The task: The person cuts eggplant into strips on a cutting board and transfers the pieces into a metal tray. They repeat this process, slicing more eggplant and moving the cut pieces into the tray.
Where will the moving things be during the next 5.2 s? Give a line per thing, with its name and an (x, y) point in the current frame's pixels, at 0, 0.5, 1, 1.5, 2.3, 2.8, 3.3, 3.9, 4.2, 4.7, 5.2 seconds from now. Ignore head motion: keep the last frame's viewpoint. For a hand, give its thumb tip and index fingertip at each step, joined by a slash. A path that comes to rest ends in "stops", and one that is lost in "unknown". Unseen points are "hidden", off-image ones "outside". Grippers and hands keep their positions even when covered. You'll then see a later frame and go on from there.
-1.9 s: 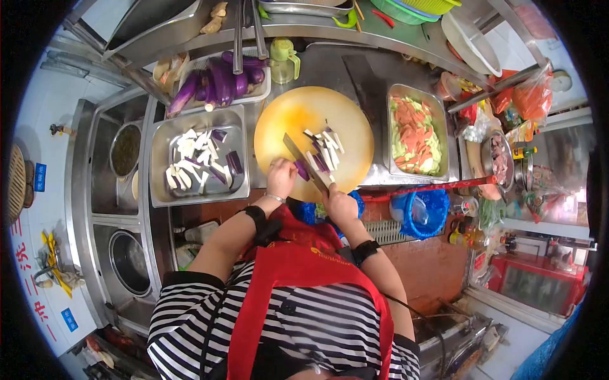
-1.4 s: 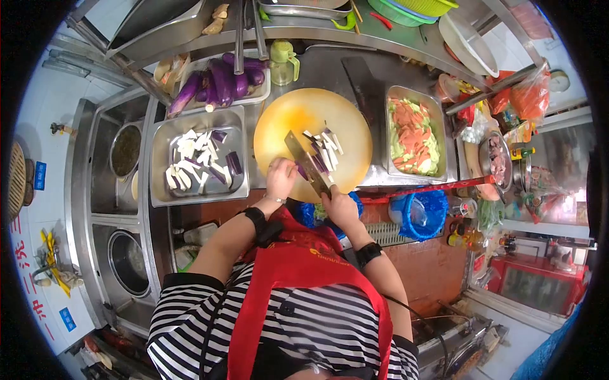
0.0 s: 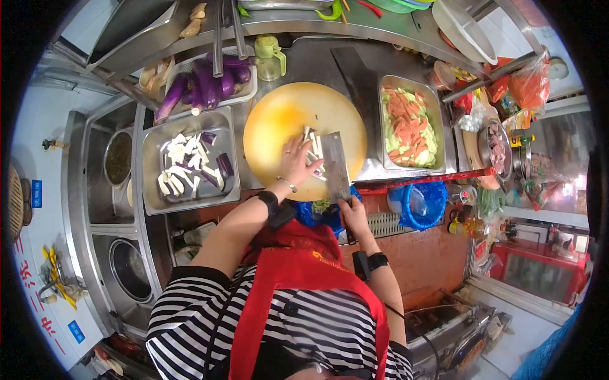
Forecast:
steel cleaver: (335, 166) (325, 169) (232, 145) (230, 177) (366, 181) (331, 191) (284, 150) (406, 193) (362, 172) (344, 167) (346, 169)
bunch of eggplant strips: (313, 152) (317, 149) (193, 138) (192, 156) (192, 156) hidden hidden hidden hidden hidden hidden
left hand: (320, 159)/(309, 141) (323, 154)/(322, 143) (206, 146)/(201, 135) (228, 168)/(221, 145) (308, 146)/(307, 131) (332, 171)/(326, 156) (224, 142)/(217, 130) (353, 185)/(351, 184) (233, 93)/(224, 84) (221, 89)/(189, 82) (216, 130)/(195, 97)
right hand: (341, 201)/(342, 205) (324, 199)/(326, 202) (255, 188)/(264, 182) (256, 188)/(251, 175) (369, 216)/(369, 217) (333, 222)/(333, 220) (303, 199)/(302, 192) (391, 232)/(393, 231) (361, 212)/(362, 211) (345, 206)/(353, 202) (347, 205)/(354, 203)

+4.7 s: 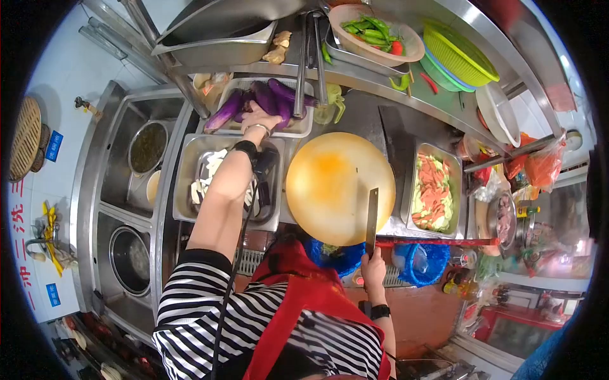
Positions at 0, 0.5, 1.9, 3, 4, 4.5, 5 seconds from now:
steel cleaver: (372, 220) (373, 222) (356, 205) (357, 221) (403, 253) (410, 256) (362, 228)
short purple eggplant: hidden (279, 132) (337, 180) (356, 197) (331, 195) (331, 195) (330, 212)
long curved purple eggplant: hidden (284, 117) (356, 159) (349, 161) stops
dark eggplant end piece: hidden hidden hidden (366, 189) (370, 190) (374, 259) hidden
left hand: (279, 120)/(248, 102) (277, 163)/(263, 124) (329, 192)/(327, 174) (334, 214)/(335, 206) (365, 208)/(364, 179) (363, 228)/(373, 211) (332, 209)/(326, 200)
right hand: (366, 255)/(373, 253) (367, 255)/(374, 253) (357, 237)/(360, 236) (364, 258)/(370, 257) (388, 286)/(391, 289) (393, 288)/(393, 291) (367, 260)/(371, 258)

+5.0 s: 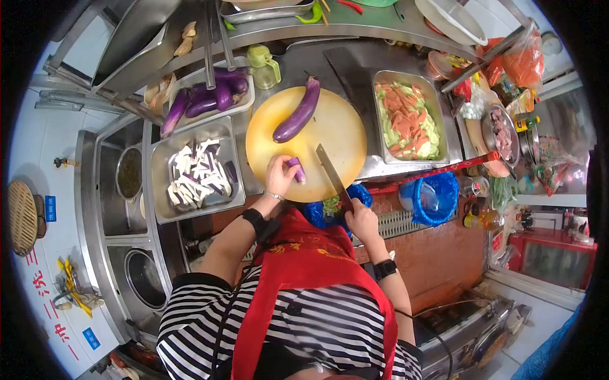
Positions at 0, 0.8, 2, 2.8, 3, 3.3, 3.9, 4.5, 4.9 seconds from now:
steel cleaver: (333, 177) (318, 181) (305, 176) (312, 172) (307, 171) (307, 171) (351, 171) (331, 181) (314, 176)
short purple eggplant: (296, 170) (300, 175) (300, 174) (302, 173) (302, 173) (299, 173) (316, 172) (302, 175) (299, 178)
left hand: (297, 166)/(289, 159) (296, 170)/(291, 167) (293, 169)/(291, 168) (294, 171)/(292, 170) (296, 172)/(294, 170) (287, 171)/(285, 169) (320, 180)/(320, 168) (307, 170)/(302, 161) (297, 170)/(293, 168)
right hand: (349, 209)/(354, 207) (339, 211)/(345, 212) (325, 205)/(330, 204) (332, 202)/(338, 202) (325, 200)/(331, 200) (326, 202)/(332, 202) (359, 206)/(366, 209) (348, 214)/(356, 215) (333, 206)/(340, 206)

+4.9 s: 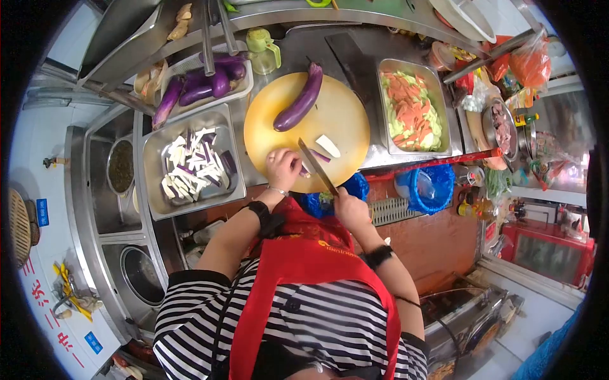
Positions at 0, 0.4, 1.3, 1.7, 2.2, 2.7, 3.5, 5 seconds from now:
steel cleaver: (317, 166) (311, 163) (344, 150) (341, 152) (336, 155) (342, 177) (341, 168) (338, 144)
short purple eggplant: (302, 168) (301, 168) (318, 155) (319, 154) (318, 154) (324, 157) (326, 152) (191, 146)
left hand: (299, 160)/(295, 158) (298, 160)/(295, 159) (314, 142)/(311, 142) (312, 143)/(310, 142) (311, 138)/(308, 138) (325, 161)/(326, 157) (333, 154)/(322, 135) (196, 134)/(190, 128)
right hand: (337, 197)/(343, 197) (333, 194)/(339, 194) (364, 183)/(370, 183) (360, 184)/(367, 185) (357, 187)/(363, 186) (358, 195)/(366, 187) (352, 195)/(350, 198) (344, 181)/(343, 184)

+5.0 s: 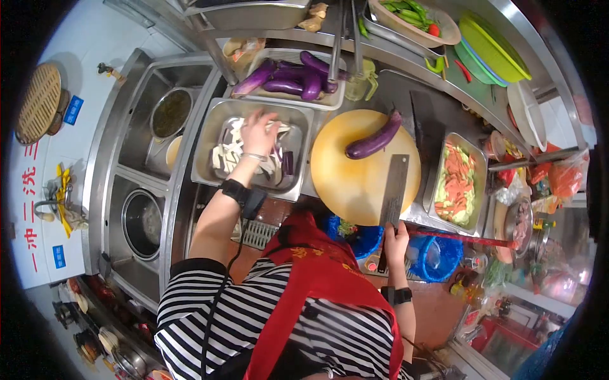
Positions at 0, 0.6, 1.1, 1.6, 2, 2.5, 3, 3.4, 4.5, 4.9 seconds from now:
steel cleaver: (395, 190) (404, 204) (399, 213) (400, 208) (434, 242) (405, 227) (412, 223) (393, 213) (412, 246) (395, 211)
long curved purple eggplant: (377, 139) (380, 153) (366, 189) (355, 156) (351, 154) (349, 153) (376, 183) (359, 182) (354, 165) (360, 178)
left hand: (277, 123)/(273, 115) (358, 160)/(372, 146) (348, 184)/(362, 182) (339, 159)/(354, 148) (390, 204)/(399, 195) (356, 167)/(363, 148) (375, 199)/(392, 188) (363, 196)/(377, 187) (380, 198)/(393, 190) (339, 184)/(352, 166)
right hand: (387, 224)/(384, 225) (396, 236)/(398, 240) (399, 250)/(402, 252) (396, 243)/(400, 246) (415, 271)/(414, 274) (397, 262)/(399, 266) (406, 254)/(407, 260) (390, 247)/(393, 251) (400, 275)/(400, 280) (392, 245)/(395, 247)

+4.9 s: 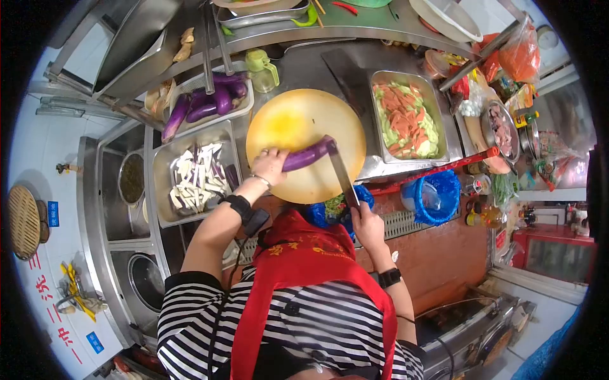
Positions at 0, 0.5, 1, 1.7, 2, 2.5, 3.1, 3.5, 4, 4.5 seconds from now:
steel cleaver: (343, 175) (317, 153) (317, 144) (318, 166) (324, 167) (312, 165) (308, 169) (312, 167) (293, 158) (304, 168)
left hand: (282, 173)/(286, 151) (288, 175)/(286, 152) (299, 168)/(285, 151) (297, 167)/(294, 149) (295, 173)/(289, 159) (292, 172)/(288, 162) (294, 172)/(288, 162) (292, 171)/(286, 163) (293, 171)/(286, 162) (297, 174)/(287, 163)
right hand: (354, 209)/(360, 209) (334, 184)/(340, 184) (335, 171)/(341, 170) (335, 191)/(343, 193) (343, 195)/(350, 195) (335, 193)/(345, 191) (325, 192)/(331, 191) (335, 197)/(343, 196) (312, 184)/(320, 183) (326, 199)/(334, 199)

